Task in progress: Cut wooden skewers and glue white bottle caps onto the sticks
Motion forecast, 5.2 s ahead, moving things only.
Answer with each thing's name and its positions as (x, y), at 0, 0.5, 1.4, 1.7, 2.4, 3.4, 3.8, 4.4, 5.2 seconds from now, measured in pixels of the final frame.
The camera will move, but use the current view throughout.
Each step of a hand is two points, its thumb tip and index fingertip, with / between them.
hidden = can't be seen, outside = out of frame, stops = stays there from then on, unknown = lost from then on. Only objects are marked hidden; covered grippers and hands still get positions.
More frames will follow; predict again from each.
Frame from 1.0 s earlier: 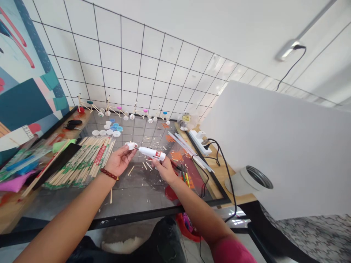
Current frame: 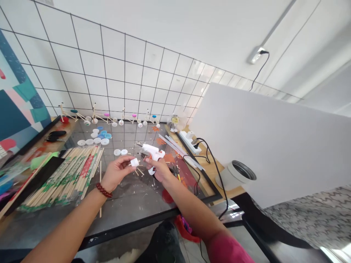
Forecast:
white hot glue gun: (153, 151) (151, 153) (155, 151) (157, 148) (158, 148) (174, 146) stops
joined white bottle caps: (134, 162) (139, 163) (126, 156) (129, 165) (128, 166) (127, 159) (125, 155) (139, 163) (139, 163)
left hand: (137, 167)/(134, 158) (140, 169)/(138, 160) (126, 156)/(128, 153) (134, 168)/(134, 163) (126, 156)/(123, 153) (129, 162)/(127, 156) (129, 159)/(124, 151) (140, 169)/(137, 156) (138, 164)/(136, 163)
right hand: (145, 160)/(148, 158) (141, 165)/(143, 159) (146, 160)/(148, 155) (152, 154)/(153, 152) (153, 155)/(154, 152) (172, 150)/(174, 147) unknown

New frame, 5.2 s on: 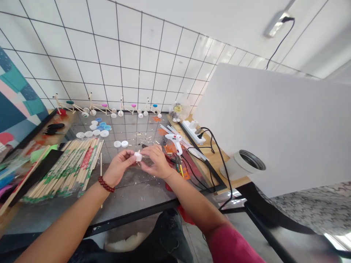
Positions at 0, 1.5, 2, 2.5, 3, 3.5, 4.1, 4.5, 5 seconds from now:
white hot glue gun: (175, 139) (175, 139) (175, 139) (175, 139) (175, 139) (175, 139) (170, 136) (145, 149) (144, 149)
joined white bottle caps: (138, 156) (136, 157) (137, 158) (136, 159) (136, 159) (126, 151) (118, 147) (122, 148) (122, 148)
left hand: (137, 157)/(135, 156) (137, 158)/(134, 155) (136, 158)/(135, 156) (137, 159)/(140, 155) (137, 158)/(140, 157) (125, 150)/(131, 149) (115, 146)/(121, 143) (120, 148)/(122, 144) (121, 148)/(122, 145)
right hand: (142, 162)/(139, 156) (140, 162)/(136, 155) (141, 162)/(136, 157) (140, 161)/(136, 158) (140, 162)/(135, 157) (149, 155)/(150, 147) (168, 142)/(169, 138) (146, 155)/(145, 151) (145, 156)/(144, 152)

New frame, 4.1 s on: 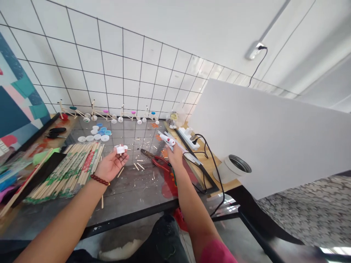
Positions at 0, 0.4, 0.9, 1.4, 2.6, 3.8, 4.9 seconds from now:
white hot glue gun: (168, 140) (144, 152) stops
left hand: (117, 149)/(122, 146) (121, 151)/(123, 147) (122, 151)/(123, 148) (123, 151)/(124, 148) (120, 151)/(123, 148) (122, 151)/(122, 149) (124, 153)/(123, 148)
right hand: (166, 147)/(166, 143) (145, 158)/(145, 154) stops

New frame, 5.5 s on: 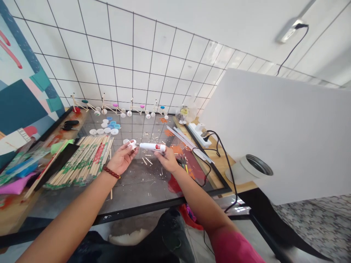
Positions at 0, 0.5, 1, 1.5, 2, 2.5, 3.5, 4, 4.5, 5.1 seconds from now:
white hot glue gun: (153, 147) (153, 148) (152, 147) (152, 148) (175, 135) (175, 137) (178, 138) stops
joined white bottle caps: (133, 144) (133, 145) (133, 145) (133, 145) (133, 145) (132, 144) (146, 153) (146, 156) (146, 159) (131, 144)
left hand: (133, 146)/(132, 142) (131, 146)/(132, 142) (131, 145)/(132, 142) (132, 147)/(130, 143) (129, 145)/(131, 142) (130, 147)/(130, 143) (145, 154)/(145, 150) (149, 161)/(147, 152) (150, 163)/(148, 158) (133, 146)/(130, 142)
right hand: (154, 153)/(153, 149) (154, 153)/(153, 149) (154, 153)/(153, 150) (154, 154)/(153, 150) (173, 141)/(175, 138) (172, 142)/(178, 139) (145, 158)/(145, 150) (146, 161)/(144, 153) (145, 163)/(143, 155) (150, 156)/(149, 155)

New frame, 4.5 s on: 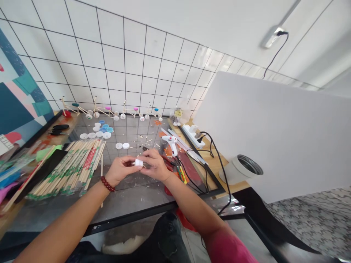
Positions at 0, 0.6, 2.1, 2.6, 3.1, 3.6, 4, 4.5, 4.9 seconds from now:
joined white bottle caps: (139, 163) (122, 148) (115, 153) stops
short wooden stick: hidden (121, 170) (125, 167) (125, 165) (132, 158) (136, 157) (135, 160) (134, 163) (131, 164)
short wooden stick: (137, 166) (137, 166) (135, 165) (141, 158) (138, 157) (138, 158) (136, 161) (135, 165) (135, 166)
short wooden stick: (142, 165) (142, 165) (142, 165) (142, 165) (142, 165) (142, 165) (142, 165) (142, 165) (142, 157)
left hand: (142, 167)/(141, 162) (125, 150)/(122, 146) (127, 166)/(122, 167) (124, 168)/(121, 167) (131, 162)/(130, 161) (139, 159)/(136, 159) (138, 159)/(135, 160) (134, 163)/(133, 166) (120, 150)/(121, 148)
right hand: (138, 167)/(136, 159) (144, 159)/(142, 159) (135, 170)/(140, 168) (143, 159)/(143, 160) (139, 158)/(140, 160) (137, 159)/(138, 161) (140, 156)/(139, 160) (143, 162)/(143, 161) (146, 159)/(144, 158)

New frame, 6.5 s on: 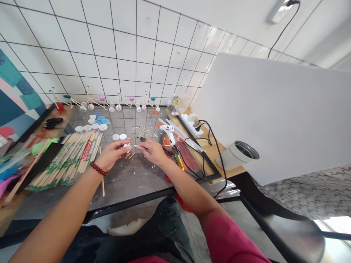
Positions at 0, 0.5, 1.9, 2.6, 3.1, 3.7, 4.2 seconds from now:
white hot glue gun: (168, 130) (168, 130) (143, 137) (144, 137) (143, 137) (142, 138) (164, 128)
joined white bottle caps: (127, 147) (119, 140) (120, 140) (121, 140) (121, 139) (119, 140) (118, 139)
left hand: (132, 148)/(130, 143) (124, 141)/(120, 138) (124, 143)/(122, 137) (125, 143)/(122, 137) (125, 143)/(122, 137) (125, 144)/(119, 137) (123, 144)/(118, 136)
right hand: (139, 148)/(137, 148) (132, 158)/(128, 155) (146, 144)/(144, 138) (147, 144)/(145, 137) (147, 144)/(145, 137) (146, 145)/(144, 138) (164, 135)/(164, 131)

